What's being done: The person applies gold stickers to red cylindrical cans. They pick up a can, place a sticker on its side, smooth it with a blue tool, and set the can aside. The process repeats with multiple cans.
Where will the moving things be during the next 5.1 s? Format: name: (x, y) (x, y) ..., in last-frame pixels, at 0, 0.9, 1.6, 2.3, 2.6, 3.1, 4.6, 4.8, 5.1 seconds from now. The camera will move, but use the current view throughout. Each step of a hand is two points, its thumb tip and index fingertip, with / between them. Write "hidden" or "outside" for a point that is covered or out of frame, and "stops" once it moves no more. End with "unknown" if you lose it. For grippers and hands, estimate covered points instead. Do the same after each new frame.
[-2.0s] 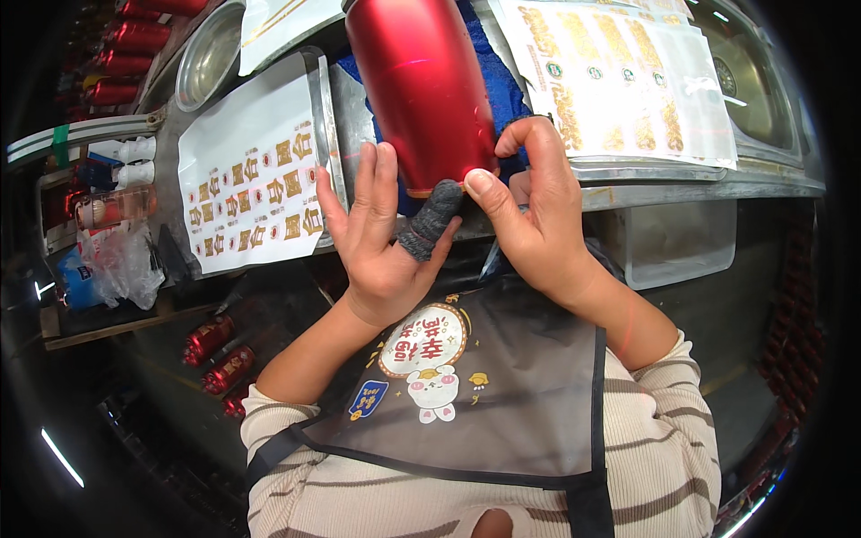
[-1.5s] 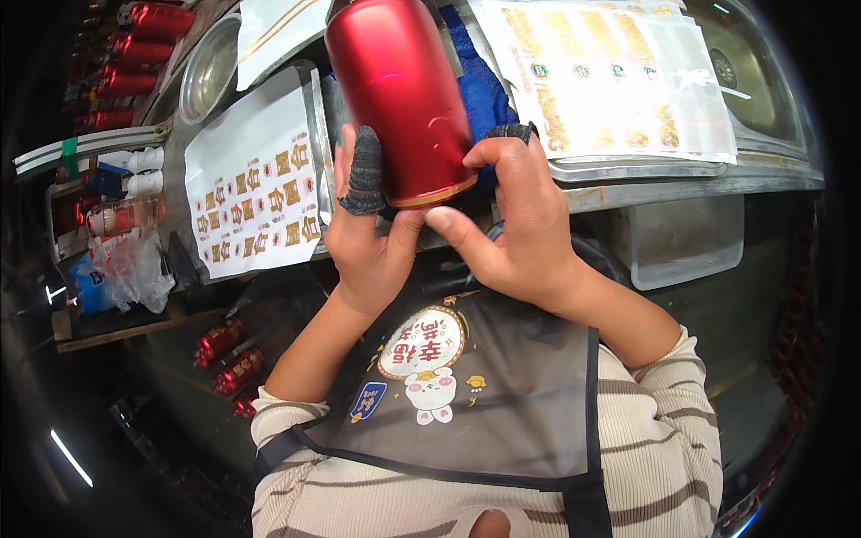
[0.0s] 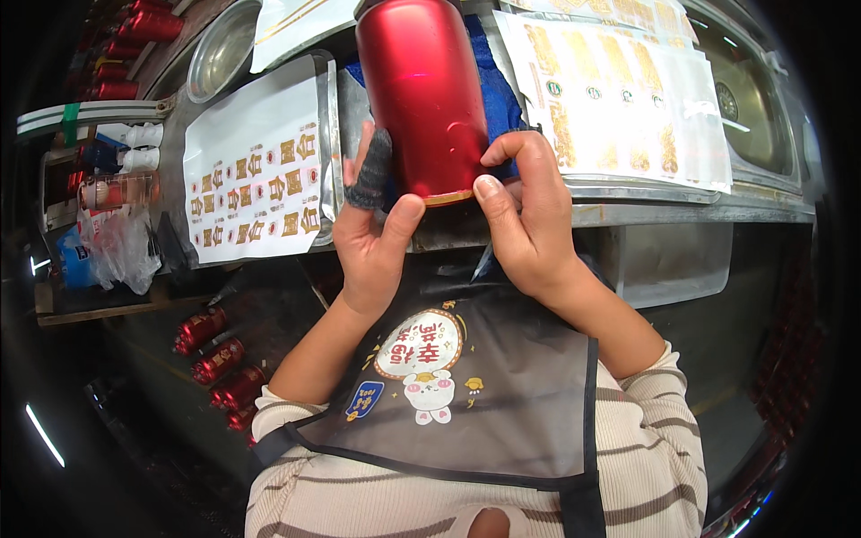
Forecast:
red metallic bottle: (424, 97) (423, 98) (427, 98) (425, 92) (430, 86) (417, 99) (410, 95) (422, 92) (451, 124)
blue scraper: (484, 262) (474, 259) (475, 258) (495, 249) (536, 257) (540, 251) hidden hidden (604, 244)
right hand: (478, 182)/(490, 156) (459, 182)/(488, 149) (457, 185)/(491, 153) (488, 176)/(505, 152) (545, 192)/(546, 168) (516, 235)/(503, 210) (522, 224)/(512, 206) (537, 213)/(531, 194) (606, 179)/(600, 162)

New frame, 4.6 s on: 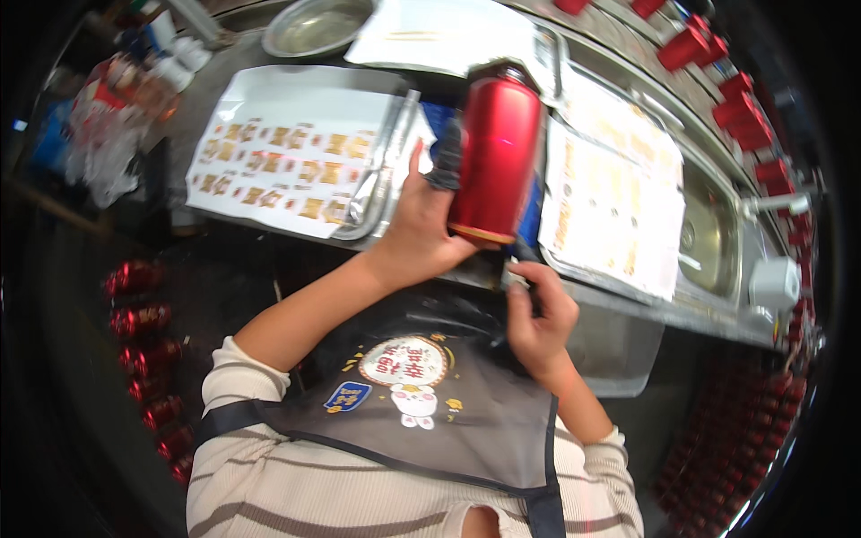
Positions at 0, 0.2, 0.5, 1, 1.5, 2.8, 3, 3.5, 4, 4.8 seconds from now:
red metallic bottle: (495, 155) (498, 156) (508, 189) (508, 189) (508, 189) (526, 192) (520, 189) (526, 184) stops
blue scraper: hidden hidden (571, 318) (649, 227) (663, 146) (724, 258) (643, 228) (593, 266) (579, 262) (587, 262)
gold square-seal sticker: hidden hidden hidden hidden hidden (628, 206) (545, 188) (540, 176) (536, 167) (541, 167)
left hand: (497, 239)/(476, 133) (498, 243)/(480, 148) (429, 199)/(410, 135) (325, 122)/(325, 93) (326, 139)/(322, 112) (522, 301)/(527, 177) (514, 282)/(487, 154) (530, 194)/(500, 150) (526, 175)/(498, 126) (495, 145)/(491, 123)
right hand: (515, 286)/(515, 269) (529, 281)/(530, 264) (587, 270)/(585, 257) (663, 179)/(664, 169) (657, 120)/(661, 109) (681, 193)/(687, 179) (580, 147)/(592, 139) (564, 178)/(584, 171) (548, 183)/(578, 170) (575, 181)/(581, 170)

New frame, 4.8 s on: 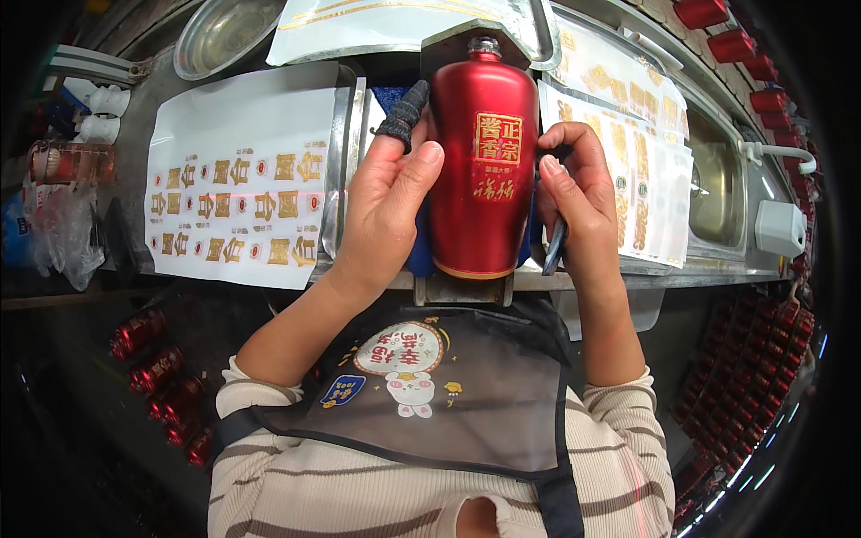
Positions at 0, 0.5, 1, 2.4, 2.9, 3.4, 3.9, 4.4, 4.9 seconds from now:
red metallic bottle: (482, 164) (482, 167) (483, 165) (485, 167) (464, 188) (468, 169) (488, 163) (493, 170) (496, 163)
blue scraper: (554, 245) (539, 255) (531, 259) (521, 147) (523, 144) (525, 141) (497, 238) (591, 187) (542, 253)
gold square-seal sticker: (498, 153) (497, 160) (491, 157) (505, 151) (497, 176) (494, 162) (488, 158) (466, 147) hidden
left hand: (441, 148)/(439, 112) (486, 172)/(449, 114) (484, 176)/(449, 111) (468, 199)/(432, 133) (385, 173)/(403, 130) (392, 169)/(414, 128) (409, 189)/(410, 116) (502, 285)/(442, 131) (513, 292)/(490, 153)
right hand: (537, 163)/(545, 145) (508, 177)/(536, 145) (498, 185)/(538, 146) (513, 158)/(532, 123) (460, 127)/(474, 98) (521, 140)/(533, 119) (508, 259)/(507, 262) (606, 166)/(599, 148) (514, 234)/(542, 198)

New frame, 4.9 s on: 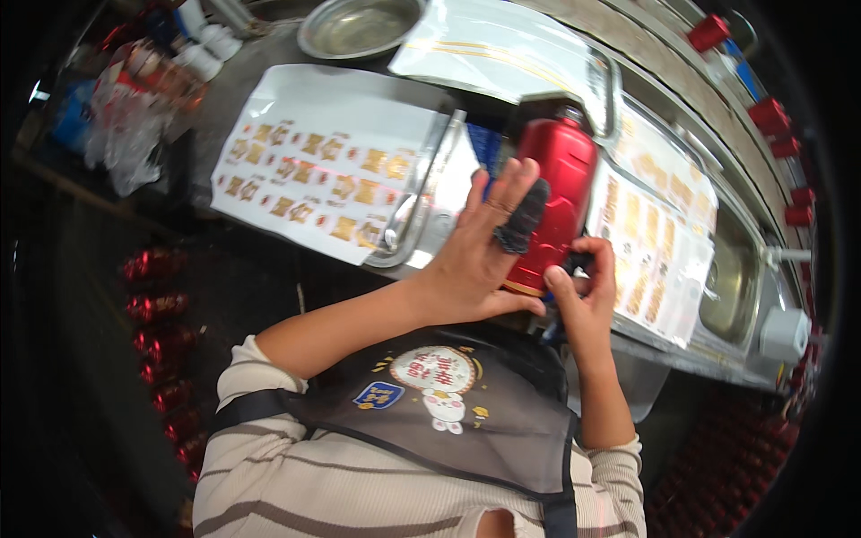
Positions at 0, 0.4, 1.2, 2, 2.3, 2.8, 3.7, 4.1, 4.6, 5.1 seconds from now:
red metallic bottle: (549, 202) (546, 209) (546, 209) (540, 207) (533, 208) (533, 212) (540, 202) (541, 204) stops
blue scraper: (565, 289) (599, 316) (593, 314) (582, 308) (578, 305) (560, 286) (568, 268) (566, 267) (586, 239) (575, 233)
gold two-character sticker: hidden (395, 173) (328, 96) (498, 232) (547, 194) (543, 201) stops
left hand: (535, 315)/(548, 191) (384, 159)/(365, 168) (316, 86)/(305, 74) (464, 192)/(505, 159) (576, 139)/(563, 119) (575, 140)/(566, 128) (540, 229)/(518, 179) (538, 228)/(519, 179) (543, 182)/(515, 132) (550, 184)/(516, 128)
right hand: (547, 266)/(574, 245) (601, 264)/(608, 250) (597, 263)/(600, 249) (534, 292)/(584, 217) (571, 250)/(589, 202) (554, 230)/(580, 189) (546, 218)/(566, 149) (547, 215)/(570, 146) (585, 156)/(585, 143) (563, 154)/(575, 146)

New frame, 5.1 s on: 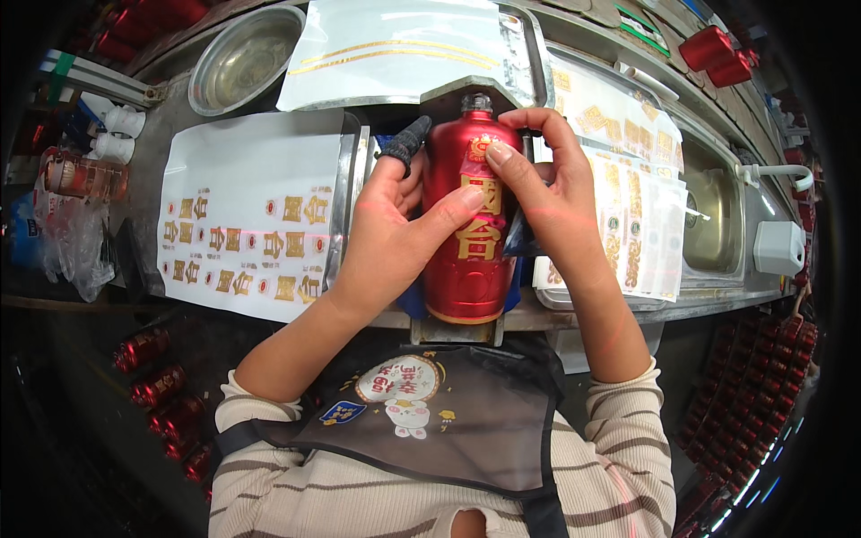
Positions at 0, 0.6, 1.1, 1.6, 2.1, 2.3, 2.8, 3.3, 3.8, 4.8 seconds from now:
blue scraper: (522, 234) (539, 255) (530, 302) (517, 295) (509, 291) (524, 284) (511, 260) (516, 239) (550, 185) (492, 227)
gold two-character sticker: (480, 206) (482, 200) (483, 196) (484, 199) (486, 201) (487, 200) (483, 203) (483, 204) (453, 201) (484, 199)
left hand: (477, 194)/(431, 129) (467, 210)/(434, 153) (468, 243)/(424, 219) (471, 242)/(440, 189) (475, 244)/(443, 186) (477, 244)/(443, 195) (480, 244)/(441, 214) (478, 242)/(442, 205) (455, 245)/(424, 188) (429, 230)/(433, 186)
right hand: (487, 150)/(503, 131) (515, 172)/(522, 139) (508, 225)/(525, 160) (506, 227)/(526, 152) (487, 227)/(494, 155) (506, 208)/(527, 136) (492, 185)/(519, 131) (483, 156)/(503, 134) (548, 177)/(552, 155) (495, 268)/(495, 259)

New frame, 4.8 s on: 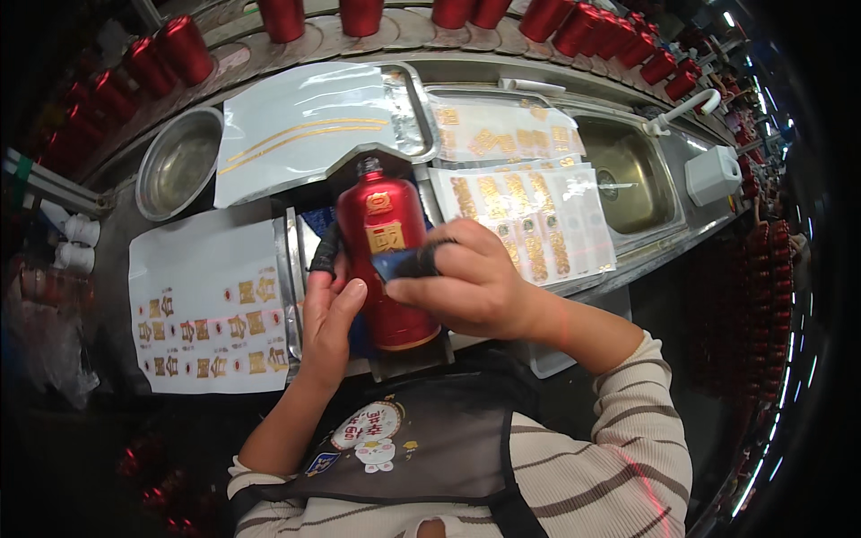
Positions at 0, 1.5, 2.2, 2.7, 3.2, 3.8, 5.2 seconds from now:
red metallic bottle: (387, 261) (386, 261) (388, 249) (379, 235) (386, 246) (383, 248) (374, 261)
blue scraper: (400, 265) (433, 321) (436, 310) (454, 147) (438, 283) (459, 238) (620, 290)
gold two-character sticker: (386, 245) (386, 250) (396, 237) (390, 222) (392, 230) (375, 233) (371, 244)
left hand: (356, 284)/(353, 247) (389, 266)/(375, 243) (375, 215)/(358, 212) (424, 291)/(415, 273) (381, 263)/(359, 224) (387, 274)/(375, 245) (488, 303)/(480, 235)
right hand: (415, 298)/(408, 289) (403, 278)/(429, 246) (407, 270)/(433, 238) (444, 149)/(440, 110) (431, 291)/(440, 260) (453, 228)/(461, 218) (577, 252)/(592, 243)

